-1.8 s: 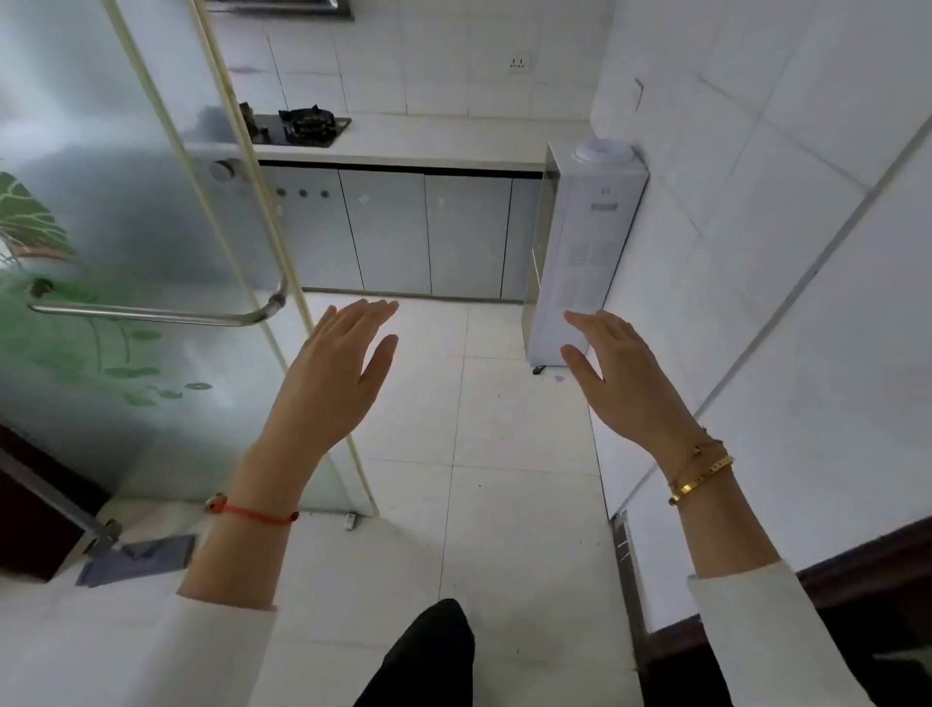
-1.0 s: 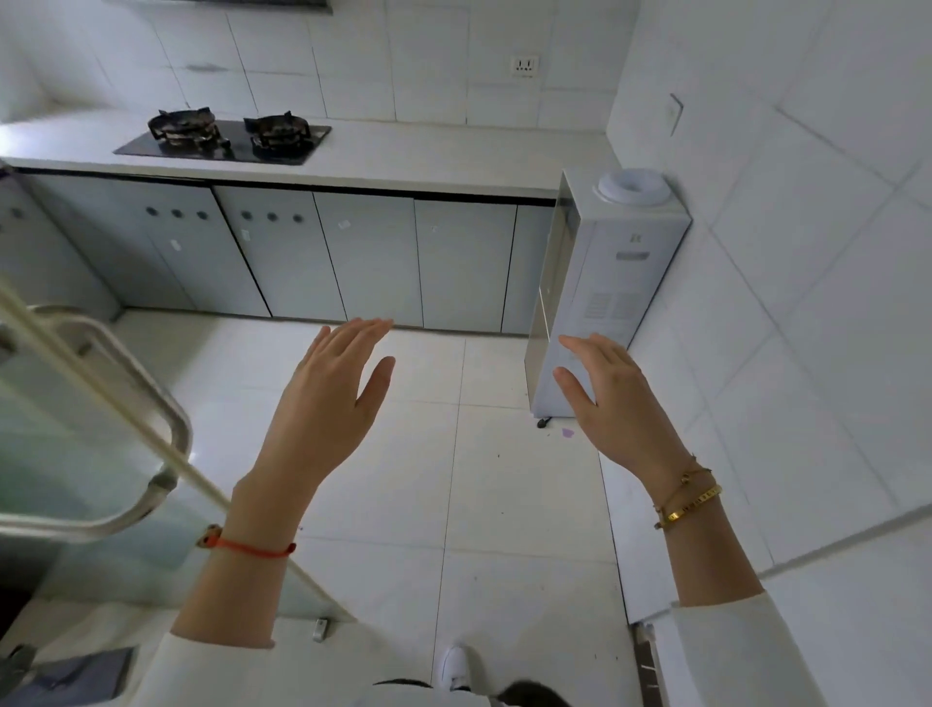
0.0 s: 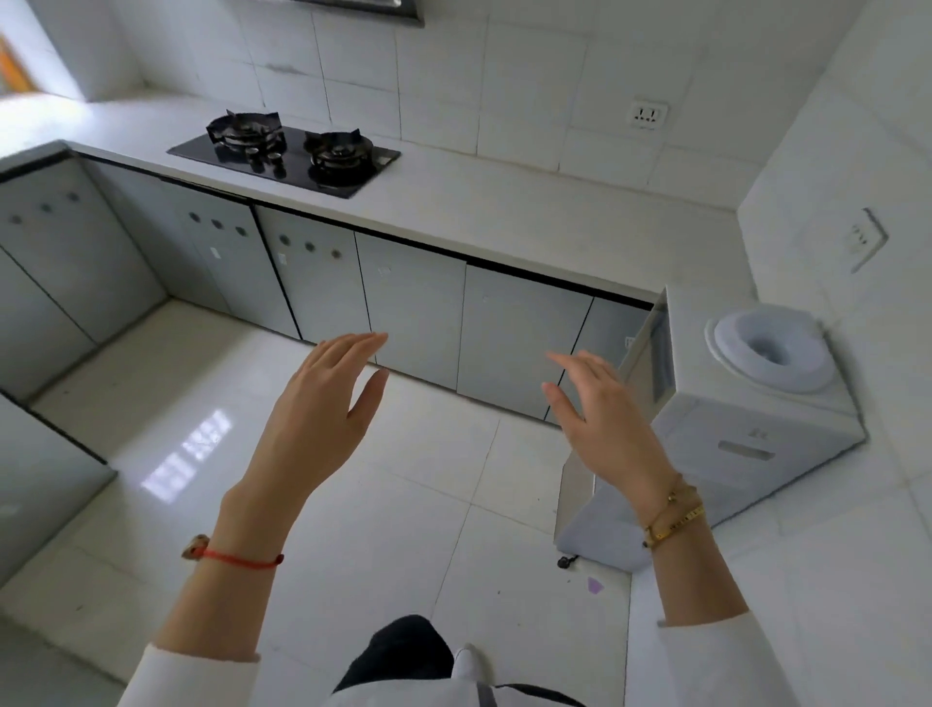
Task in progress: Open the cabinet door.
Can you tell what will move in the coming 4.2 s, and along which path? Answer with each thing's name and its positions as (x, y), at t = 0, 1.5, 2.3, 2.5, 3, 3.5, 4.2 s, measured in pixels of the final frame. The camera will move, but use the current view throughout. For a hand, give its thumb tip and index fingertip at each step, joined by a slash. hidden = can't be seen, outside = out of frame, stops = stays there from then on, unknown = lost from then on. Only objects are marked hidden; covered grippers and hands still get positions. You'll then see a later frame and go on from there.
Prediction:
left hand: (380, 376)/(381, 339) (376, 165)/(376, 156) (404, 220)/(402, 213) (404, 255)/(403, 247) (414, 308)/(415, 298) (436, 272)/(438, 264) (448, 257)/(450, 252)
right hand: (548, 384)/(551, 356) (454, 174)/(455, 172) (467, 224)/(467, 218) (462, 254)/(462, 247) (458, 299)/(458, 288) (462, 277)/(464, 263) (464, 274)/(466, 259)

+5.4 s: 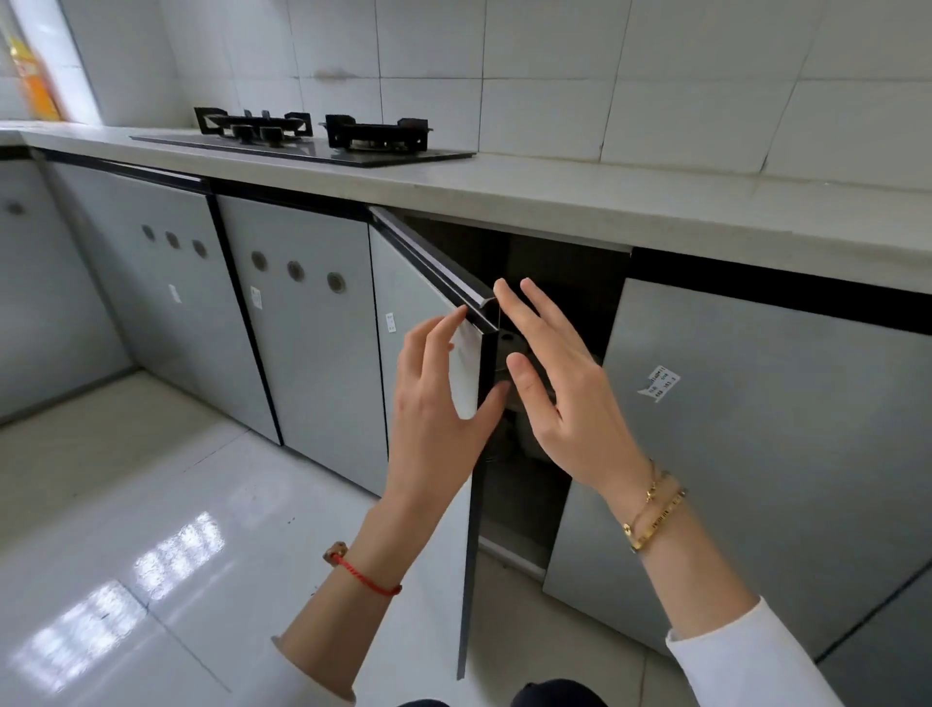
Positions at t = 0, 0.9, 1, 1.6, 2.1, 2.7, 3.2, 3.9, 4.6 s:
grey cabinet door with square sticker: (430, 445) (321, 442) (311, 446) (296, 410) (298, 415) (276, 403) stops
left hand: (507, 381)/(466, 315) (206, 409)/(145, 344) (176, 403)/(116, 337) (94, 371)/(35, 302) (98, 377)/(35, 306) (244, 358)/(222, 310) (493, 349)/(489, 306) (623, 306)/(623, 279) (611, 347)/(616, 305)
right hand: (507, 352)/(503, 286) (207, 352)/(166, 279) (173, 349)/(133, 275) (84, 318)/(41, 242) (82, 320)/(42, 244) (325, 316)/(324, 255) (556, 317)/(572, 262) (653, 282)/(672, 228) (627, 323)/(650, 266)

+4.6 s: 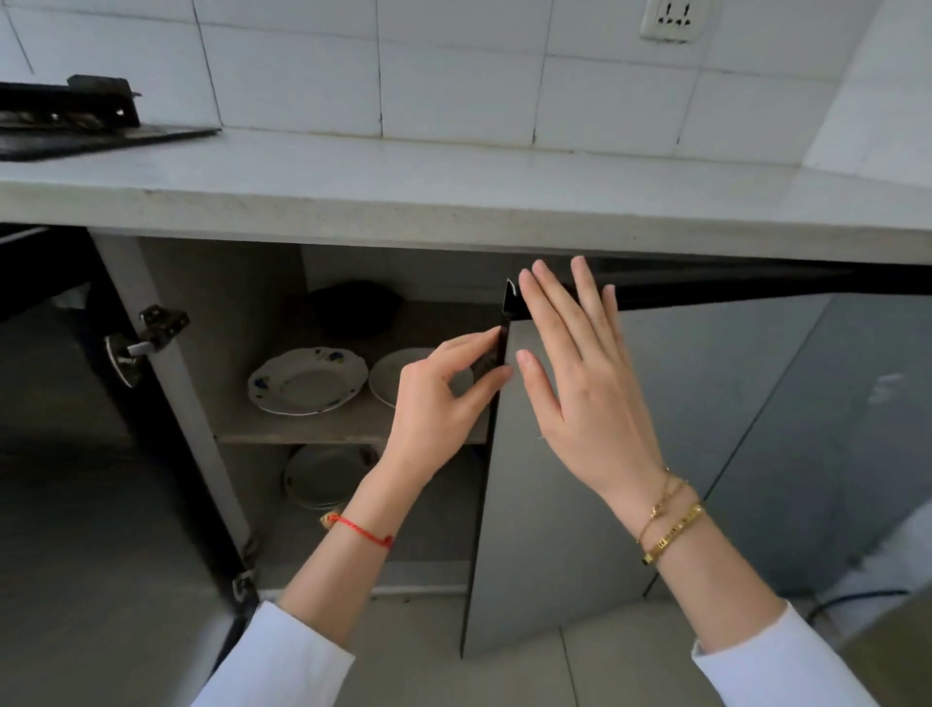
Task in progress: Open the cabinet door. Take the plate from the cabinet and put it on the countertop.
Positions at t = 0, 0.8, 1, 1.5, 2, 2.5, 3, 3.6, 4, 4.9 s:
grey cabinet door with torn sticker: (633, 445) (726, 690) outside outside outside outside outside (610, 562) stops
left hand: (507, 370)/(499, 320) (734, 585)/(717, 489) (824, 652)/(806, 536) outside outside outside outside outside (578, 509)/(586, 411) (254, 454)/(237, 406)
right hand: (526, 344)/(536, 273) (731, 521)/(812, 420) (827, 576)/outside outside outside outside outside outside (748, 511)/(776, 413) (368, 408)/(370, 373)

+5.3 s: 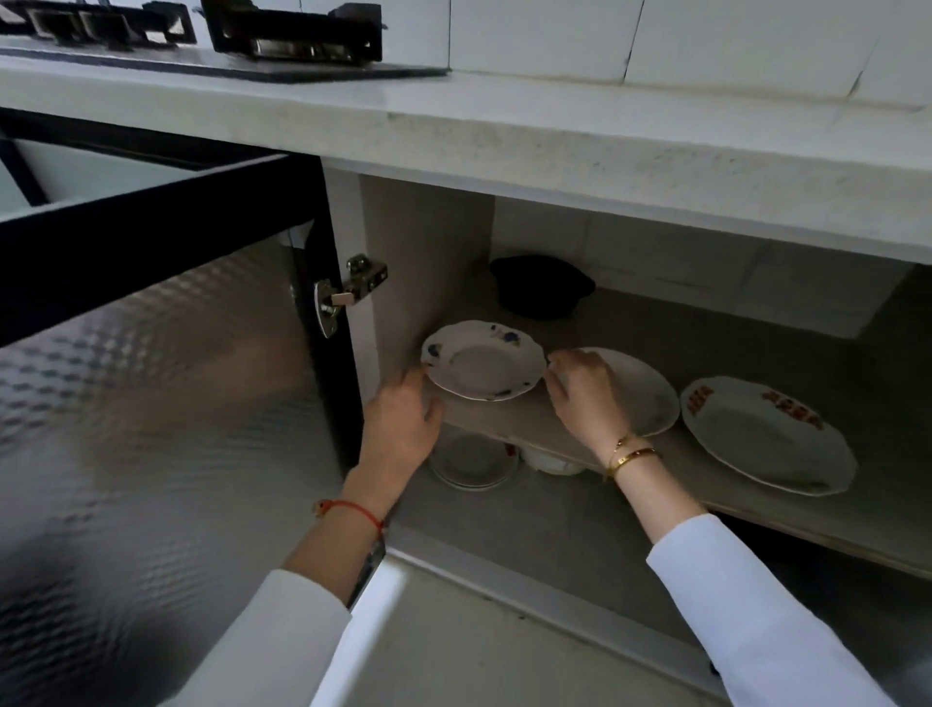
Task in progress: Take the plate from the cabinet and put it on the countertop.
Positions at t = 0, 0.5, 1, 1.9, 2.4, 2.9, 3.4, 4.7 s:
scalloped plate with blue flowers: (482, 360) (483, 359) (480, 363) (506, 474) (507, 504) (503, 464) hidden outside
left hand: (433, 400)/(425, 375) (435, 377)/(427, 373) (433, 380)/(433, 375) (438, 522)/(429, 474) (427, 569)/(407, 502) (338, 581)/(300, 450) unknown
right hand: (549, 373)/(551, 363) (527, 380)/(535, 399) (526, 383)/(521, 397) (571, 533)/(578, 519) (585, 582)/(598, 560) (675, 623)/(686, 538) unknown

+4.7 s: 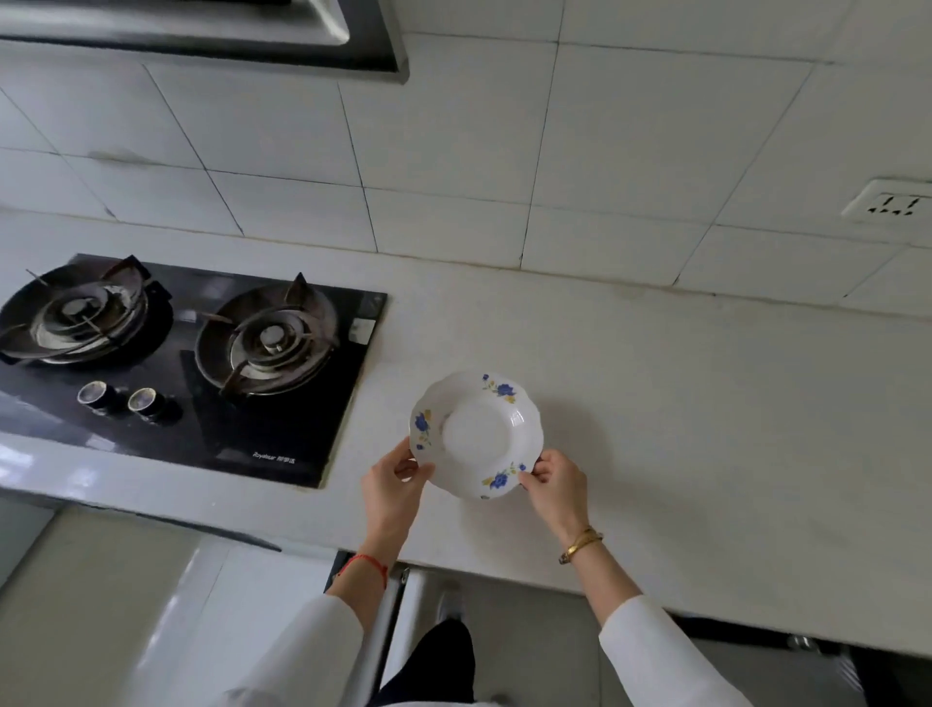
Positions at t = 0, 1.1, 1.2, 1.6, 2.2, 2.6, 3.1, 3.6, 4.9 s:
scalloped plate with blue flowers: (476, 434) (461, 422) stops
left hand: (431, 468)/(429, 437) (405, 442)/(387, 411) (401, 441)/(386, 407) (419, 479)/(413, 437) outside outside (481, 632)/(481, 603) (476, 560)/(476, 541) (488, 540)/(490, 525)
right hand: (519, 474)/(530, 469) (513, 450)/(543, 435) (520, 447)/(544, 426) (564, 492)/(585, 453) outside outside (577, 644)/(586, 613) (554, 566)/(563, 546) (551, 552)/(550, 558)

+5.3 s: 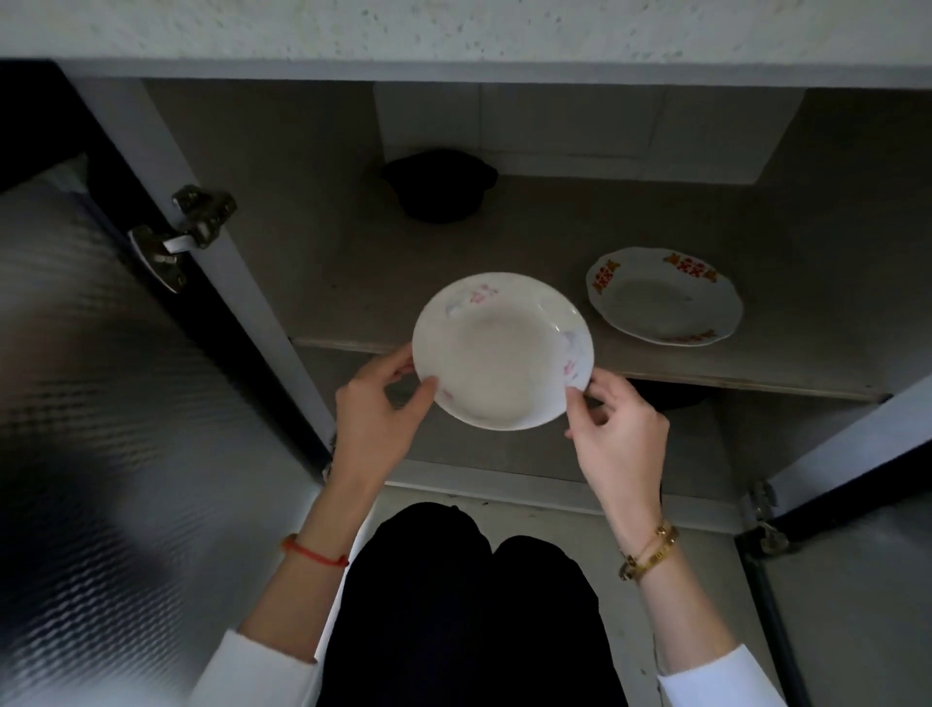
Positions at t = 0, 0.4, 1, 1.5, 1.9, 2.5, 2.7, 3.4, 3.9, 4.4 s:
round plate with pink flowers: (502, 351) (516, 388) (507, 333) outside hidden hidden hidden outside outside outside
left hand: (434, 382)/(428, 343) (436, 422)/(428, 372) (432, 399)/(411, 350) (358, 159)/(325, 139) unknown
right hand: (571, 386)/(578, 367) (595, 427)/(598, 403) (589, 407)/(597, 372) (801, 296)/(798, 226) unknown

